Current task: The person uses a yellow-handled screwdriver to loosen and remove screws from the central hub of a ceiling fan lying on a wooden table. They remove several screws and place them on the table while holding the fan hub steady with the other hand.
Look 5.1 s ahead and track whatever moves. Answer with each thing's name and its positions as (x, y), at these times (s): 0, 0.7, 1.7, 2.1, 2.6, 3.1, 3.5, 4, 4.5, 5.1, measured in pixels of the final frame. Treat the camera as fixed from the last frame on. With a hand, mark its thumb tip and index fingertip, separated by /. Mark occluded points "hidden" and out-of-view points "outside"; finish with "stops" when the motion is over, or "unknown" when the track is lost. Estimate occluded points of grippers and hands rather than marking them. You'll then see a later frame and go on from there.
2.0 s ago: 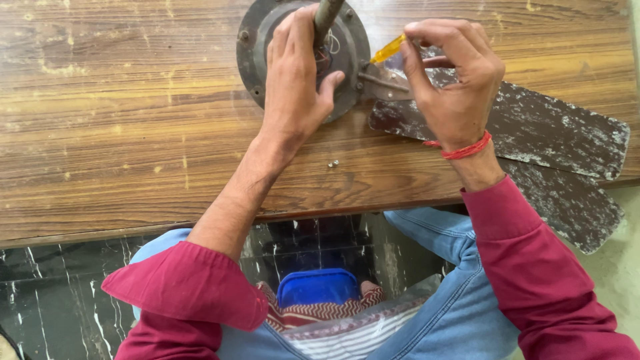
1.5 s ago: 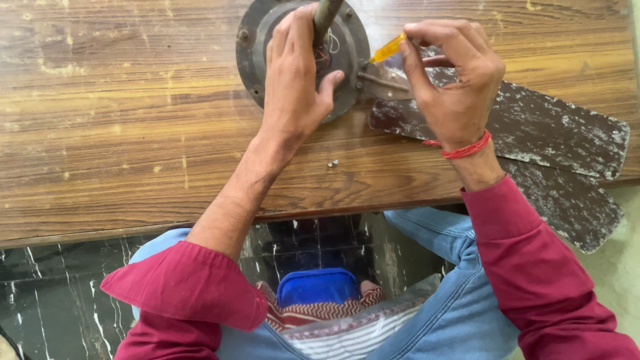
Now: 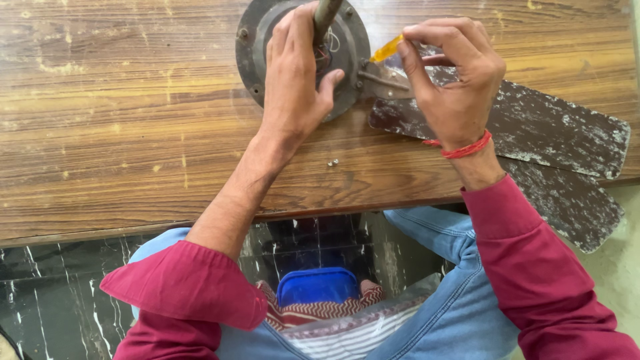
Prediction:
small metal screw: (364, 65) (365, 64) (371, 58) (376, 60) (377, 59) (375, 60) stops
right hand: (403, 41)/(403, 37) (411, 40)/(407, 33) (414, 36)/(413, 20) (412, 42)/(415, 25) (414, 44)/(418, 22) (412, 43)/(415, 25) (410, 43)/(413, 30) stops

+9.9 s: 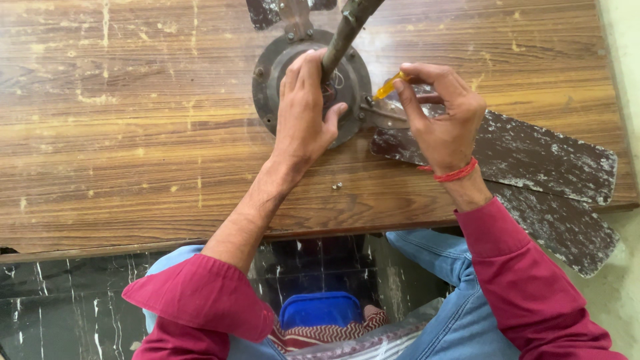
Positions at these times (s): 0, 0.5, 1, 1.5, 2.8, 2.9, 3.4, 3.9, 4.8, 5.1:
yellow-handled screwdriver: (388, 87) (387, 102) (387, 115) (387, 126) hidden hidden (383, 102) (375, 105) (376, 104) (372, 109)
small metal screw: (368, 100) (368, 101) (365, 102) hidden (342, 181) stops
right hand: (398, 82)/(403, 70) (422, 75)/(404, 78) (367, 109)/(365, 100) (365, 135)/(364, 130) (358, 175)/(348, 172) (371, 145)/(352, 143) (391, 93)/(390, 86) (381, 97)/(382, 95) (373, 103)/(375, 80) (374, 107)/(370, 93)

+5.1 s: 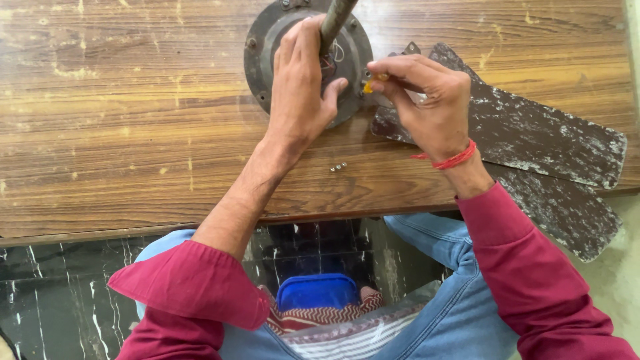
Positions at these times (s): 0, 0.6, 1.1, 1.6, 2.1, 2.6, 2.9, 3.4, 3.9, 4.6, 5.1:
yellow-handled screwdriver: (374, 84) (373, 78) (377, 77) (374, 82) (379, 66) (369, 73) (366, 78) (365, 73) stops
small metal screw: (362, 94) (361, 93) (361, 91) (362, 93) (359, 79) (351, 85) (351, 85) stops
left hand: (343, 79)/(327, 20) (343, 80)/(325, 18) (344, 78)/(326, 18) (344, 80)/(327, 21) (342, 67)/(326, 1) (337, 73)/(321, 7) (339, 72)/(323, 9) (340, 68)/(322, 5) (341, 66)/(322, 3) stops
right hand: (376, 82)/(373, 65) (377, 76)/(367, 58) (388, 74)/(389, 50) (385, 76)/(384, 62) (395, 68)/(400, 48) (388, 72)/(389, 48) (383, 71)/(386, 57) (381, 69)/(385, 54) (386, 69)/(386, 53) stops

